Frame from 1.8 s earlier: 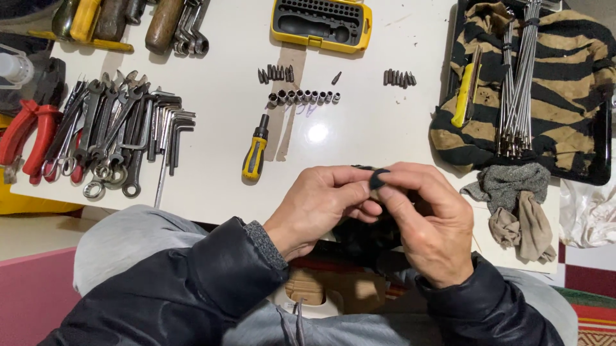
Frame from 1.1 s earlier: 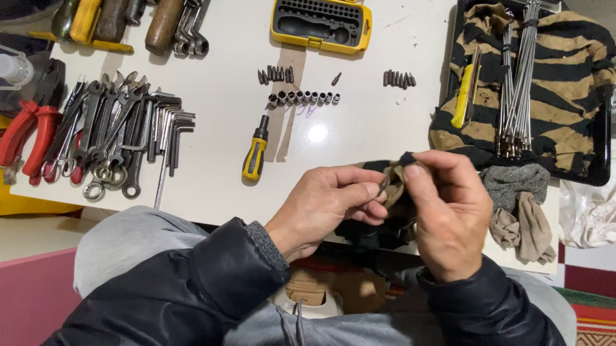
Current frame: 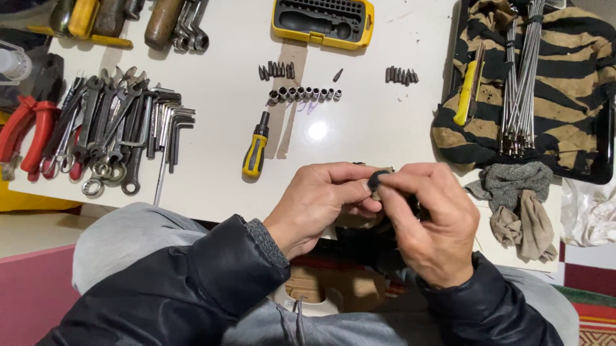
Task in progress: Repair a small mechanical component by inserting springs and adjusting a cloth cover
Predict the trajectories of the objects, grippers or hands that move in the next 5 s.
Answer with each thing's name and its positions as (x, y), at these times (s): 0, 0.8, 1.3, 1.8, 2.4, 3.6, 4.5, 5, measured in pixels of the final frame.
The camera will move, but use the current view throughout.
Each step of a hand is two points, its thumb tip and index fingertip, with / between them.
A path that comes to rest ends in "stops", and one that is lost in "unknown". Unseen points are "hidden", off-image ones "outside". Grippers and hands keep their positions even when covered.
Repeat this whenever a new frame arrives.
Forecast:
right hand: (385, 186)/(383, 177) (386, 186)/(386, 170) (386, 184)/(385, 177) (395, 173)/(392, 171) (397, 179)/(397, 168) (399, 175)/(398, 170) (390, 177)/(389, 171) (404, 172)/(406, 158)

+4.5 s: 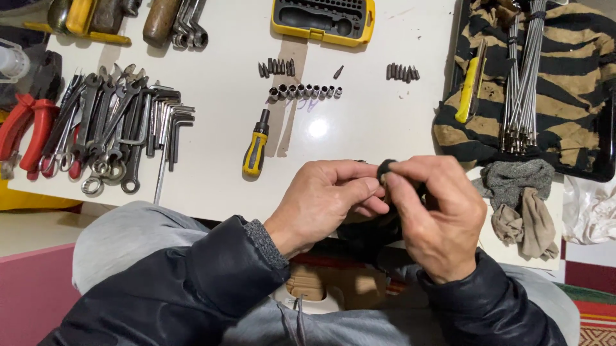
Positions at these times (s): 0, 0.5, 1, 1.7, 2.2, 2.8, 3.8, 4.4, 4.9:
black and tan striped rag: (381, 223) (390, 212) (391, 219) (380, 208) (373, 211) (394, 203) (384, 190) (375, 191) (372, 197)
small metal screwdriver bit: (379, 176) (379, 175) hidden hidden hidden (391, 185) (364, 156) hidden hidden
left hand: (377, 181)/(388, 178) (373, 180)/(381, 172) (377, 183)/(384, 177) (373, 183)/(382, 185) (372, 185)/(371, 192) (382, 181)/(378, 196) (359, 154)/(357, 171) (362, 167)/(353, 191) (363, 178)/(361, 199)
right hand: (393, 173)/(392, 168) (407, 169)/(410, 154) (400, 174)/(394, 161) (393, 192)/(391, 180) (392, 194)/(389, 185) (421, 172)/(422, 154) (422, 183)/(416, 154) (387, 202)/(383, 172) (382, 191)/(379, 179)

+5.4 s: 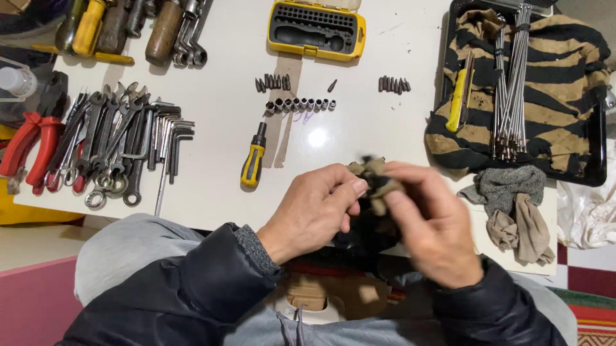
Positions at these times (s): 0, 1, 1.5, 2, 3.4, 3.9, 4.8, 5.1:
black and tan striped rag: (370, 210) (368, 216) (369, 221) (378, 225) (378, 214) (383, 215) (371, 221) (386, 210)
left hand: (361, 183)/(359, 201) (362, 190)/(354, 211) (365, 193)/(356, 209) (368, 196)/(360, 208) (360, 181)/(360, 204) (364, 184)/(361, 207) (371, 188)/(364, 203) (370, 189)/(369, 201)
right hand: (393, 194)/(385, 174) (376, 204)/(371, 187) (379, 209)/(378, 197) (385, 200)/(387, 193) (399, 180)/(403, 171) (411, 181)/(415, 170) (387, 197)/(383, 183) (413, 172)/(421, 161)

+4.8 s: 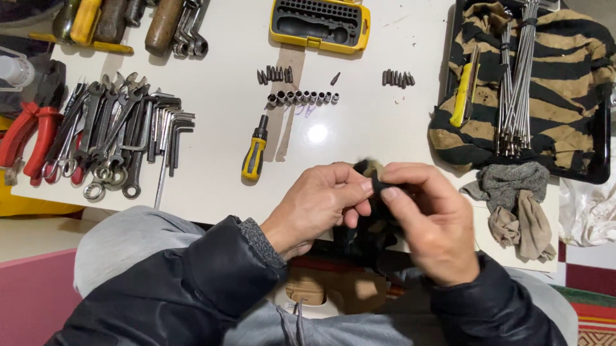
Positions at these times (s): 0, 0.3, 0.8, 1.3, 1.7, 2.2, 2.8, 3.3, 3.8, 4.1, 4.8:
black and tan striped rag: (373, 217) (389, 206) (388, 209) (392, 207) (389, 212) (380, 215) (390, 207) (386, 207) (387, 209) (379, 218) (388, 204)
right hand: (390, 193)/(387, 178) (417, 168)/(425, 157) (408, 174)/(415, 162) (418, 171)/(427, 160) (404, 182)/(408, 167) (393, 190)/(392, 177) (422, 172)/(427, 161) (409, 183)/(413, 167) (409, 187)/(414, 169) (388, 194)/(390, 181) (419, 185)/(426, 170)

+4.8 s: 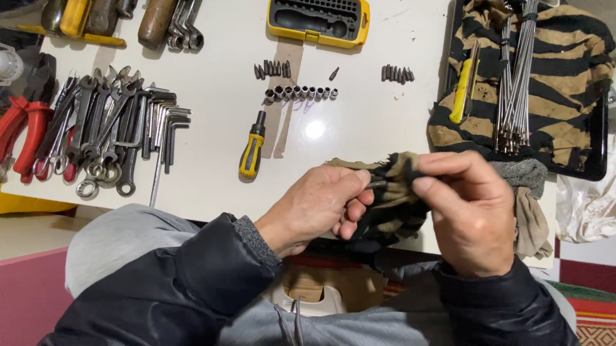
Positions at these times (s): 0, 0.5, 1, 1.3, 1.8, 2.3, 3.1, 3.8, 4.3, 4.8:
black and tan striped rag: (389, 202) (387, 206) (389, 208) (376, 213) (379, 213) (385, 206) (379, 213) (383, 211) (374, 213) (384, 212)
left hand: (368, 174)/(367, 204) (371, 176)/(371, 200) (374, 179)/(373, 201) (374, 177)/(364, 207) (375, 177)/(371, 205) (372, 180)/(370, 197) (375, 188)/(370, 196) (372, 188)/(367, 191) (368, 178)/(370, 174) (369, 179)/(370, 165)
right hand: (419, 182)/(427, 167) (410, 180)/(417, 162) (410, 180)/(413, 167) (390, 194)/(387, 186) (392, 193)/(388, 184) (411, 185)/(413, 167) (395, 189)/(393, 176) (398, 186)/(399, 172) (386, 193)/(389, 180) (397, 185)/(395, 169)

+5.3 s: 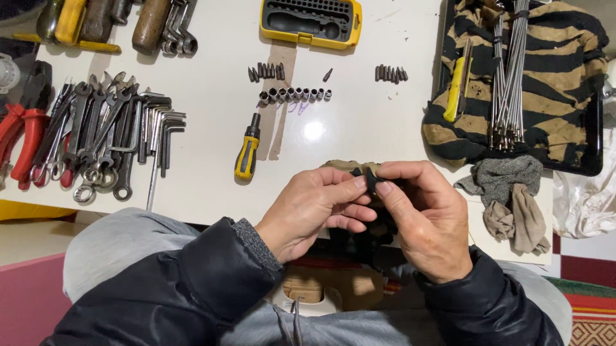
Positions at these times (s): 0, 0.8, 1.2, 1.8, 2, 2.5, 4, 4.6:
left hand: (365, 181)/(362, 190) (368, 191)/(372, 188) (366, 191)/(370, 190) (362, 184)/(369, 180) (364, 187)/(375, 182) (366, 188)/(375, 190) (369, 191)/(379, 183) (368, 197)/(380, 192)
right hand: (384, 186)/(381, 174) (395, 173)/(395, 163) (386, 179)/(385, 167) (397, 174)/(398, 162) (378, 189)/(373, 178) (381, 186)/(376, 179) (403, 173)/(404, 162) (382, 188)/(377, 178)

